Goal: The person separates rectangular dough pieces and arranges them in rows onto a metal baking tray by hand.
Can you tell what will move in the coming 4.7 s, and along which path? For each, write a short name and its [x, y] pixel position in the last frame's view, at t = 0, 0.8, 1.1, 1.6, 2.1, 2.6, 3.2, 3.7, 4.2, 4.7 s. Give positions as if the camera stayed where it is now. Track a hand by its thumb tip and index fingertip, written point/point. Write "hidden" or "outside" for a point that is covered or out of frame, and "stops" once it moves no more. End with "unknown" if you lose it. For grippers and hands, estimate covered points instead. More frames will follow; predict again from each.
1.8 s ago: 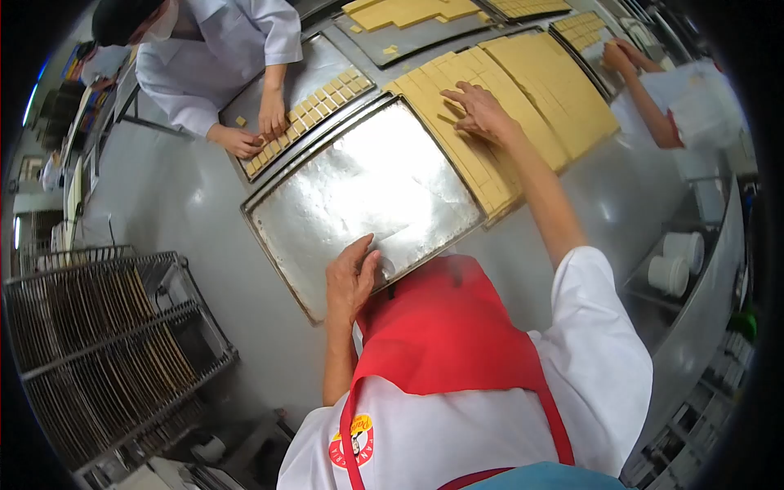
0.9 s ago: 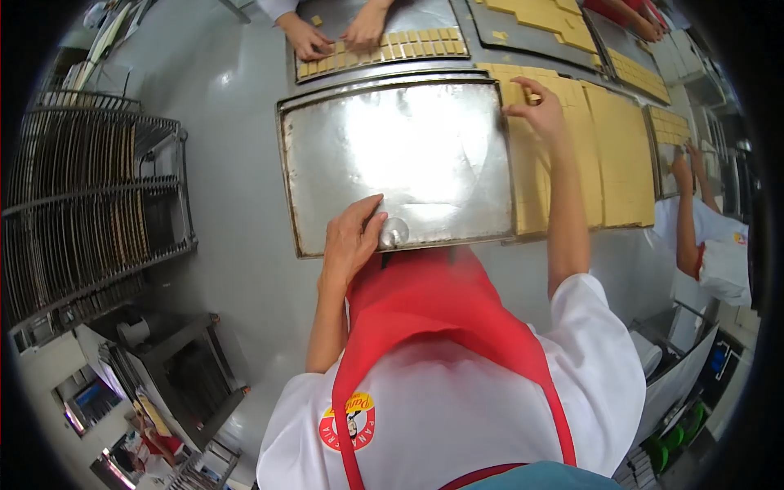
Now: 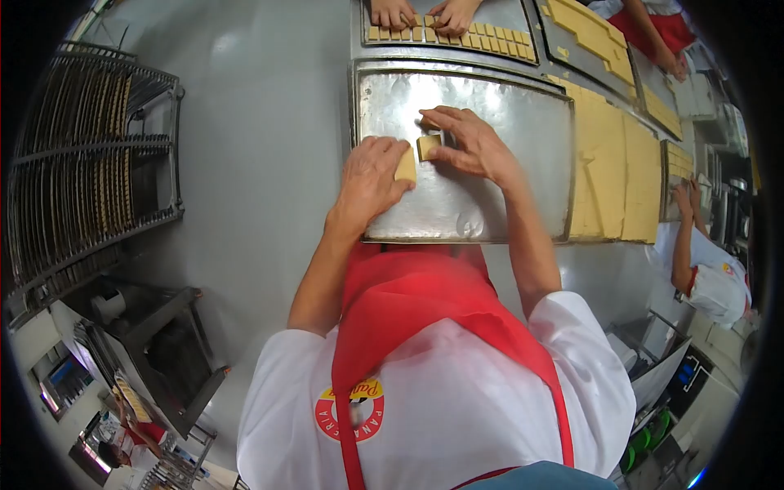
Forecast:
rectangular dough piece: [429, 121] [415, 107] [418, 86] [395, 86] [390, 83] stops
rectangular dough piece: [429, 148] [429, 148] [429, 148] [429, 148] [429, 148] [427, 144] [437, 108] [441, 87] [422, 83] [422, 82]
rectangular dough piece: hidden hidden hidden hidden hidden hidden [414, 129] [391, 101] hidden hidden
rectangular dough piece: [405, 165] [405, 184] stops
left hand: [410, 177]/[403, 141] [409, 106]/[408, 107] [385, 96]/[378, 89] [372, 99]/[373, 96] [366, 100]/[373, 95] [400, 126]/[388, 112] [419, 109]/[420, 105] [416, 96]/[411, 87] [404, 96]/[406, 89] [409, 98]/[412, 82]
right hand: [436, 152]/[425, 110] [416, 115]/[408, 97] [416, 97]/[415, 78] [405, 92]/[400, 85] [397, 91]/[393, 81] [431, 159]/[417, 132] [437, 120]/[438, 98] [437, 97]/[440, 79] [426, 92]/[426, 84] [428, 90]/[429, 81]

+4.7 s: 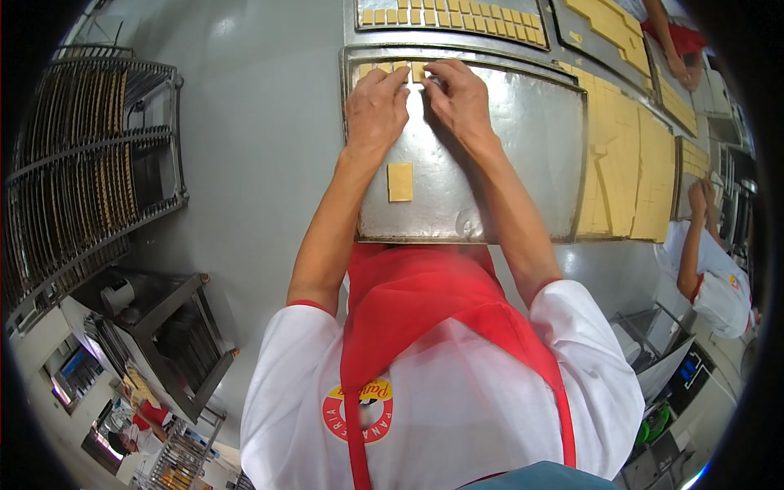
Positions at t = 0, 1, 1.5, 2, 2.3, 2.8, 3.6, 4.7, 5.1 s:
rectangular dough piece: [401, 181] [401, 181] [401, 181] [400, 184] [428, 135] [490, 102] [491, 87] [488, 79] [486, 77]
left hand: [404, 90]/[407, 73] [435, 86]/[437, 77] [435, 90]/[436, 81] [365, 120]/[362, 108] [420, 131]/[404, 109] [477, 106]/[470, 105] [472, 96]/[473, 92] [499, 90]/[497, 79] [514, 97]/[503, 98]
right hand: [425, 81]/[426, 71] [456, 87]/[461, 78] [459, 87]/[460, 75] [420, 184]/[387, 169] [436, 151]/[436, 121] [490, 114]/[492, 92] [494, 97]/[498, 85] [510, 103]/[506, 89] [510, 108]/[512, 89]

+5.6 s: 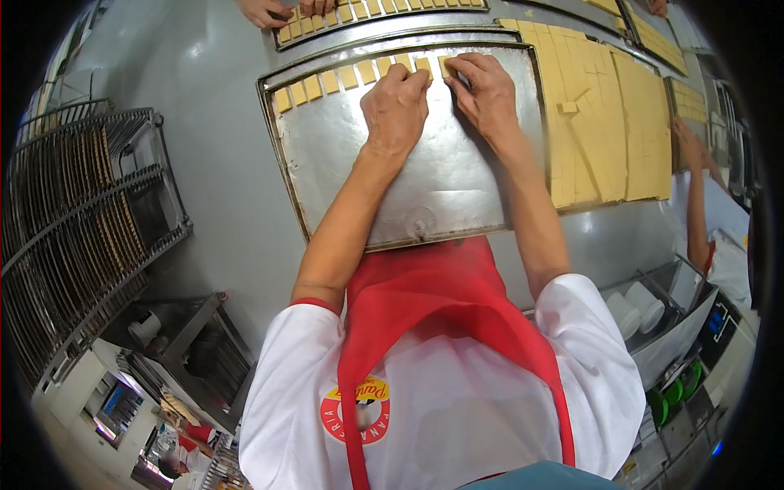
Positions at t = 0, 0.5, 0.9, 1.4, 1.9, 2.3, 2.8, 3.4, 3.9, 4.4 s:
rectangular dough piece: hidden hidden [451, 92] [477, 50] [474, 56] stops
rectangular dough piece: hidden hidden hidden hidden hidden hidden hidden hidden [518, 89] [497, 71]
rectangular dough piece: [568, 108] [568, 108] [568, 108] [568, 108] [568, 108] [567, 107] [565, 107] [544, 111] [527, 91] [519, 75]
left hand: [428, 84]/[427, 78] [430, 83]/[429, 65] [475, 102]/[462, 65] [460, 65]/[454, 58] [458, 72]/[456, 67] [446, 121]/[439, 103] [461, 148]/[452, 134] [544, 115]/[534, 110] [517, 89]/[512, 88] [497, 88]/[500, 85]
right hand: [451, 78]/[450, 64] [447, 70]/[448, 58] [463, 82]/[454, 88] [482, 62]/[486, 49] [479, 68]/[479, 57] [552, 97]/[555, 81] [565, 115]/[565, 101] [540, 119]/[540, 98] [524, 100]/[523, 79] [525, 88]/[523, 75]

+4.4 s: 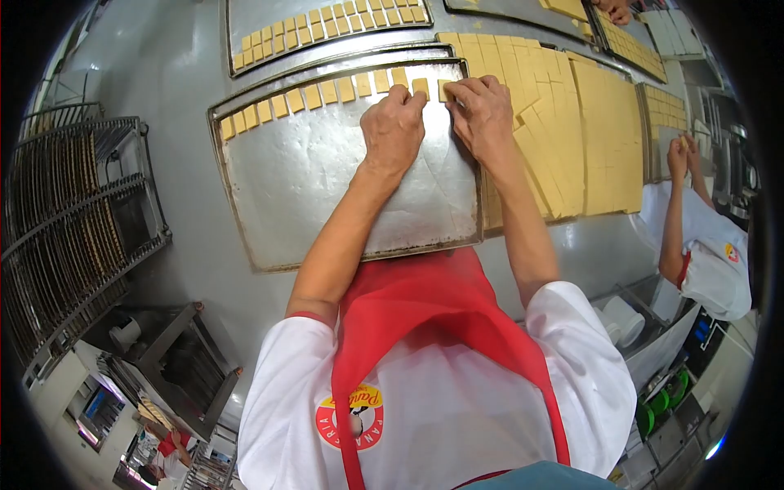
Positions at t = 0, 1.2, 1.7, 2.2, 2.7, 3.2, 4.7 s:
rectangular dough piece: [445, 91] [436, 75] stops
rectangular dough piece: hidden [534, 121] [541, 98] [460, 157] [313, 210] [321, 201] [434, 81]
left hand: [420, 106]/[423, 103] [436, 145]/[429, 133] [437, 160]/[431, 150] [328, 185]/[319, 170] [294, 214]/[298, 185] [319, 205]/[320, 195] [344, 180]/[346, 173]
right hand: [450, 104]/[447, 90] [540, 132]/[520, 104] [547, 115]/[541, 102] [454, 170]/[446, 151] [315, 216]/[311, 184] [332, 203]/[325, 179] [427, 90]/[423, 66]

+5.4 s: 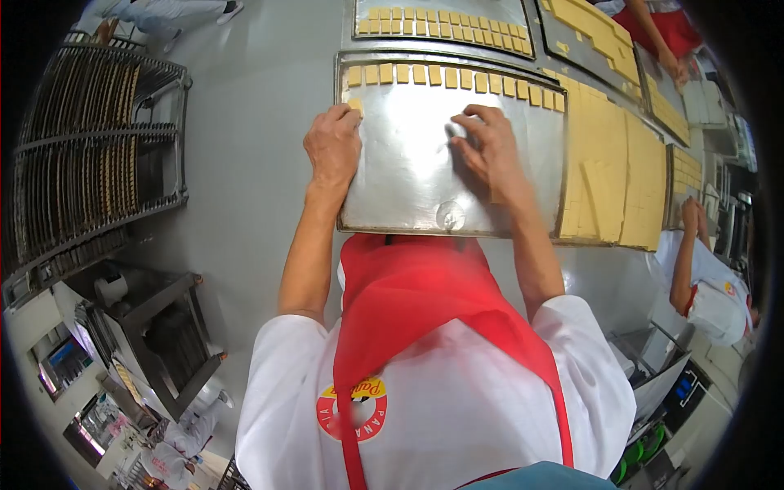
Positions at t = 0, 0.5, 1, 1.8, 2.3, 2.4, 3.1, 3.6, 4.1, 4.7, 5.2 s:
rectangular dough piece: hidden hidden hidden [384, 110] [370, 99] stops
rectangular dough piece: hidden hidden [393, 129] [401, 108] [389, 100] stops
rectangular dough piece: hidden hidden hidden [353, 117] [367, 115] [369, 114] [389, 111] [412, 104] [415, 96] stops
rectangular dough piece: [505, 194] [505, 194] [505, 194] [505, 194] [505, 194] [505, 194] [505, 194] [505, 194] [505, 194] [500, 194] [466, 154]
left hand: [350, 122]/[355, 115] [362, 112]/[356, 102] [389, 130]/[384, 109] [378, 109]/[374, 109] [371, 112]/[370, 109] [371, 110]/[370, 107] [393, 122]/[392, 93] [406, 116]/[396, 111] [398, 109]/[397, 108] [407, 123]/[401, 109] [467, 155]/[462, 134]
right hand: [458, 139]/[457, 121] [398, 143]/[398, 121] [398, 131]/[394, 118] [395, 121]/[394, 96] [392, 108]/[390, 100] [390, 106]/[388, 98] [397, 105]/[395, 114] [417, 98]/[415, 101] [420, 107]/[419, 100] [506, 192]/[499, 165] [463, 164]/[470, 140]

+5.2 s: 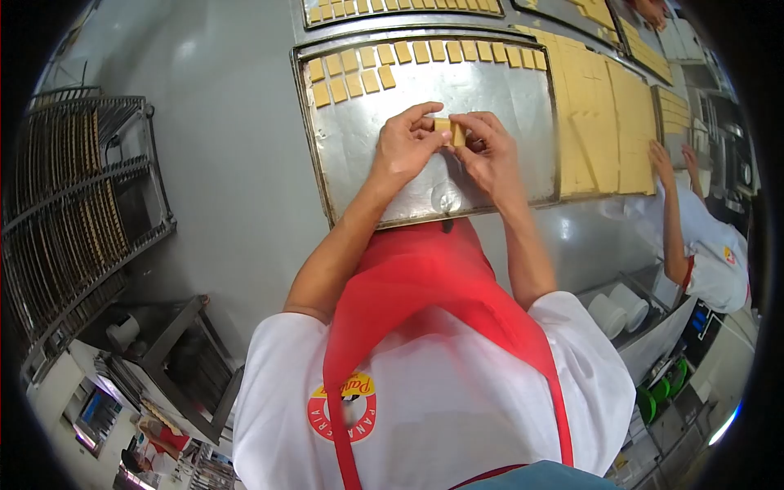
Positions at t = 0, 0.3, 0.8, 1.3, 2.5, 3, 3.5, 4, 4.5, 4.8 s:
rectangular dough piece: hidden hidden [421, 84] [404, 77] stops
rectangular dough piece: [451, 131] [447, 118] [440, 85] [422, 78] stops
rectangular dough piece: hidden [410, 120] [388, 98] hidden [408, 102] [447, 92] [457, 78] stops
left hand: [453, 134]/[443, 111] [436, 116]/[435, 115] [417, 92]/[410, 82] [403, 93]/[406, 90] [423, 105]/[417, 74] [454, 107]/[430, 77] [439, 92]/[439, 86] [441, 95]/[440, 86] [460, 164]/[455, 144] [504, 161]/[495, 144]
right hand: [450, 143]/[453, 117] [444, 129]/[443, 106] [438, 96]/[439, 74] [427, 88]/[426, 75] [437, 89]/[436, 90] [459, 91]/[452, 86] [461, 89]/[462, 82] [457, 85]/[459, 77] [546, 136]/[549, 122] [606, 138]/[605, 118]

